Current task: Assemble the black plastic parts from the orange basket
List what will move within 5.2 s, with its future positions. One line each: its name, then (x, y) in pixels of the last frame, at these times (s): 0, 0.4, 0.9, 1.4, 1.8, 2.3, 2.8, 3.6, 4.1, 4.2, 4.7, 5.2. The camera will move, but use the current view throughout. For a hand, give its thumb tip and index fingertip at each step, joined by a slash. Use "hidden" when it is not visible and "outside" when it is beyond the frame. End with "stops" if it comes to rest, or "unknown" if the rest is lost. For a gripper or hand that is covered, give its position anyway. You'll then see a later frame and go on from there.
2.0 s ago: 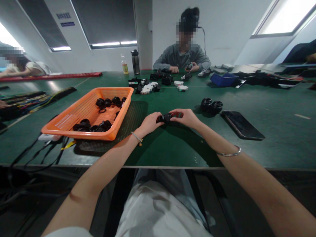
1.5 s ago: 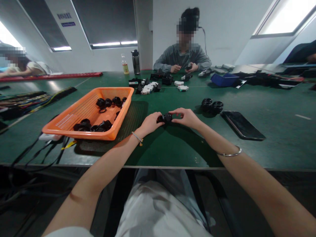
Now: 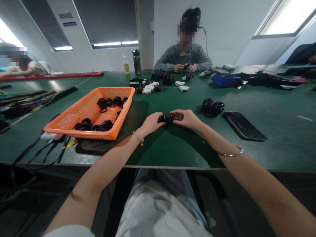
left hand: (164, 123)/(163, 121) (164, 123)/(163, 121) (164, 124)/(163, 121) (164, 123)/(162, 121) (164, 124)/(162, 121) (163, 122)/(165, 117) (166, 120)/(165, 115) (167, 120)/(166, 113) (165, 116)/(166, 116) (165, 116)/(165, 117) (167, 120)/(167, 117) (167, 116)/(166, 113)

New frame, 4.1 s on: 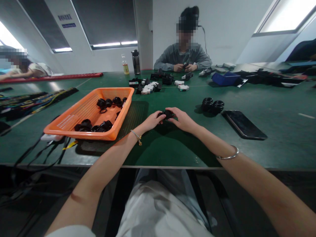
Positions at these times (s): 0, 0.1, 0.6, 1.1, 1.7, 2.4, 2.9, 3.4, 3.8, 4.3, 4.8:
left hand: (165, 116)/(165, 116) (165, 116)/(165, 117) (167, 120)/(167, 116) (167, 116)/(166, 112) (156, 111)/(161, 117) (155, 109)/(161, 117) (156, 115)/(160, 117) (156, 110)/(161, 116) (156, 108)/(162, 117) (156, 114)/(160, 118) (158, 109)/(162, 117)
right hand: (168, 119)/(163, 111) (168, 120)/(163, 112) (168, 120)/(165, 115) (168, 118)/(165, 113) (162, 121)/(161, 114) (165, 120)/(159, 112) (162, 121)/(160, 113) (164, 114)/(162, 113) (165, 120)/(159, 112) (162, 119)/(160, 113) (166, 121)/(159, 113)

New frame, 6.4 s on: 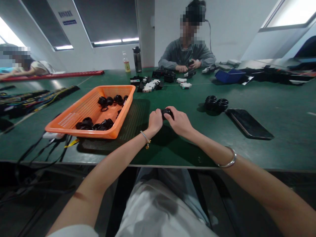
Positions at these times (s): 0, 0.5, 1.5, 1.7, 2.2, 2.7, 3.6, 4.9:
black round plastic part: (167, 113) (166, 115) (166, 114) (167, 114) (167, 114) (166, 114) (175, 109) (220, 99)
left hand: (158, 110)/(162, 116) (161, 110)/(163, 115) (160, 108)/(163, 115) (159, 110)/(163, 116) (158, 110)/(162, 116) (159, 110)/(163, 116) (161, 107)/(164, 112) (167, 115)/(168, 116)
right hand: (165, 115)/(164, 111) (167, 120)/(161, 111) (167, 119)/(162, 109) (164, 120)/(162, 111) (164, 116)/(163, 112) (165, 119)/(162, 110) (171, 112)/(172, 107) (215, 98)/(218, 96)

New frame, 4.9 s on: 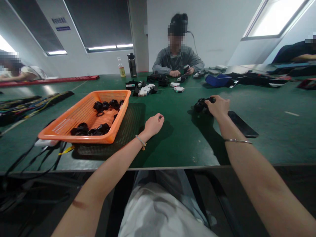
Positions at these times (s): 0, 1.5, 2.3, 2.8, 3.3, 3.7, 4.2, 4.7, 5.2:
black round plastic part: (105, 105) hidden hidden (102, 104) (96, 114) (141, 82) (165, 114) (167, 115) (168, 114)
left hand: (163, 118)/(163, 119) (119, 96)/(118, 95) (111, 107)/(114, 104) (107, 107)/(102, 109) (108, 120)/(101, 118) (144, 92)/(140, 83) (165, 118)/(165, 112) (166, 123)/(166, 112) (165, 112)/(165, 111)
right hand: (206, 101)/(209, 99) (174, 117)/(170, 114) (173, 117)/(169, 114) (172, 117)/(169, 114) (173, 117)/(169, 114) (171, 114)/(168, 112) (169, 113)/(169, 110) (169, 117)/(168, 109) (171, 115)/(167, 109)

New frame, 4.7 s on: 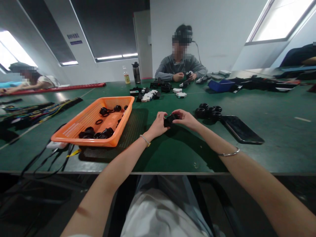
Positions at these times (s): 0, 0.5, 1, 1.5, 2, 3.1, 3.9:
left hand: (168, 128)/(168, 117) (168, 117)/(167, 116) (168, 121)/(167, 116) stops

